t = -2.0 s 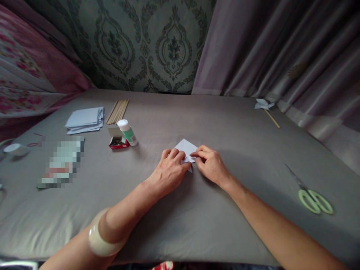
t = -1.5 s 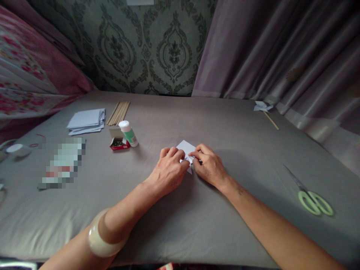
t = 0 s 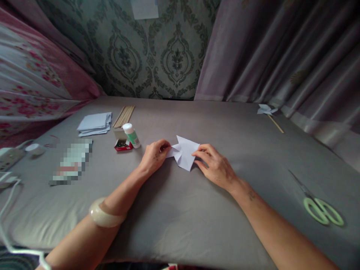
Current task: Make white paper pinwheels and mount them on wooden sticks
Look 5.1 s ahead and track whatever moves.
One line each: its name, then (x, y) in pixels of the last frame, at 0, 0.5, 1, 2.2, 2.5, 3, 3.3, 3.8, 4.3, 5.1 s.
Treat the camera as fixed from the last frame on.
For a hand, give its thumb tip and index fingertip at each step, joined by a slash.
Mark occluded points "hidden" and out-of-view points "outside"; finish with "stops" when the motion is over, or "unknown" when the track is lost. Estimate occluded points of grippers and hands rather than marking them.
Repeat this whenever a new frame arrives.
left hand: (169, 148)/(171, 150) (173, 147)/(174, 149) (180, 152)/(181, 154) (184, 165)/(185, 168) (185, 166)/(188, 165) (184, 166)/(189, 164) (184, 166)/(189, 163) (184, 166)/(189, 163) (184, 167)/(189, 164) (184, 167)/(188, 166)
right hand: (198, 160)/(193, 156) (197, 164)/(189, 164) (191, 167)/(189, 169) (191, 160)/(190, 158) (191, 159)/(191, 157) (191, 159)/(191, 157) (192, 159)/(192, 157) (191, 159)/(191, 158) (192, 159)/(189, 159) (192, 159)/(187, 161)

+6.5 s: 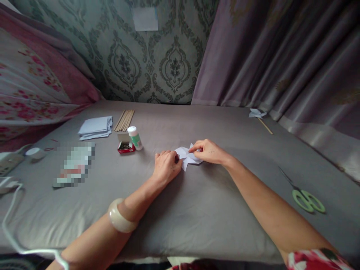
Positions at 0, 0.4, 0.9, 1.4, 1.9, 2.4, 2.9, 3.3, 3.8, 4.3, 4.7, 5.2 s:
left hand: (181, 161)/(178, 163) (176, 152)/(177, 154) (176, 147)/(178, 148) (188, 164)/(190, 166) (186, 161)/(187, 162) (183, 159)/(183, 159) (186, 160)/(187, 163) (186, 161)/(188, 164) (185, 162)/(187, 164) (185, 164)/(187, 164) (184, 164)/(186, 166) (180, 154)/(182, 156)
right hand: (195, 153)/(188, 153) (209, 158)/(201, 149) (198, 163)/(195, 166) (197, 169)/(195, 172) (196, 166)/(193, 169) (195, 168)/(195, 173) (196, 166)/(196, 171) (195, 167)/(194, 170) (195, 162)/(188, 160) (194, 162)/(188, 160) (193, 161)/(190, 164) (194, 159)/(191, 163)

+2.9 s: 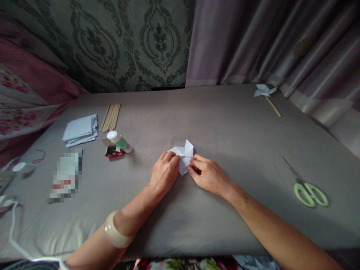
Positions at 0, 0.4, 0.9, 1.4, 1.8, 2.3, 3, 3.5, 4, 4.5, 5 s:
left hand: (179, 161)/(180, 163) (179, 162)/(181, 163) (178, 162)/(181, 163) (178, 164)/(181, 163) (177, 164)/(180, 166) (171, 156)/(174, 157) (175, 162)/(179, 159) (174, 161)/(178, 158) (170, 157)/(173, 156) (169, 156)/(173, 156) (177, 165)/(180, 165)
right hand: (189, 168)/(190, 172) (189, 167)/(188, 171) (188, 162)/(182, 158) (187, 162)/(182, 159) (187, 161)/(184, 163) (187, 160)/(185, 162) (192, 170)/(187, 162) (190, 174)/(188, 164) (181, 172)/(180, 167) (179, 170)/(179, 172) (183, 172)/(181, 174)

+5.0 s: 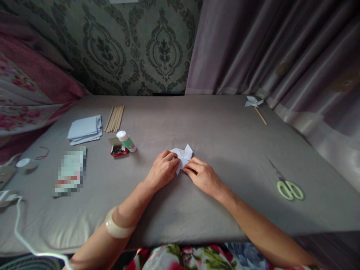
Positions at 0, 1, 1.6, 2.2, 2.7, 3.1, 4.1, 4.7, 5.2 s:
left hand: (179, 164)/(181, 164) (179, 164)/(181, 165) (179, 164)/(181, 165) (179, 164)/(184, 164) (179, 165)/(184, 163) (179, 166)/(183, 164) (180, 167)/(181, 166) (171, 156)/(174, 156) (170, 157)/(174, 157)
right hand: (184, 169)/(182, 172) (187, 161)/(185, 163) (186, 161)/(186, 162) (186, 161)/(186, 161) (186, 161)/(186, 162) (187, 161)/(186, 161) (186, 165)/(181, 161) (185, 159)/(184, 164) (190, 159)/(183, 157)

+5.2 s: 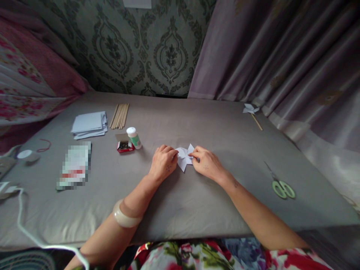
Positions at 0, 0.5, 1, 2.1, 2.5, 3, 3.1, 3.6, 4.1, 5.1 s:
left hand: (176, 155)/(179, 155) (174, 155)/(177, 155) (174, 155)/(176, 155) (177, 151)/(179, 149) (169, 153)/(170, 154) (174, 157)/(172, 158) (174, 156)/(172, 158) (174, 156)/(173, 156) (176, 157)/(174, 159) (117, 146)/(118, 145)
right hand: (195, 157)/(188, 156) (190, 159)/(186, 160) (189, 160)/(185, 161) (184, 171)/(184, 173) (192, 163)/(188, 163) (197, 154)/(193, 153) (196, 154)/(192, 153) (199, 153)/(194, 152) (197, 154)/(193, 154) (198, 151)/(199, 158)

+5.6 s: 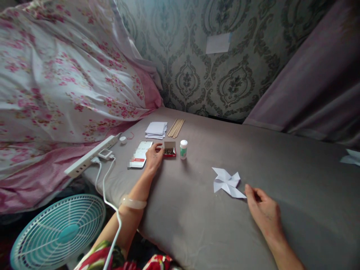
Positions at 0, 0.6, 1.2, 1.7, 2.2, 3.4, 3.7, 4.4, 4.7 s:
small metal thumbtack: hidden hidden hidden hidden (168, 146) (233, 190) (232, 190) (240, 185) (239, 187)
left hand: (162, 149)/(162, 145) (162, 152)/(168, 149) (169, 151)/(172, 150) (169, 152)/(172, 152) (169, 146)/(168, 147) (239, 191)/(233, 195) (238, 191)/(233, 196) (221, 173)/(216, 176) (221, 177)/(217, 177)
right hand: (246, 186)/(246, 195) (243, 188)/(245, 196) (243, 188)/(244, 196) (242, 188)/(244, 197) (243, 186)/(244, 196) (236, 194)/(232, 192) (234, 194)/(232, 193) (241, 188)/(238, 185) (240, 188)/(238, 188)

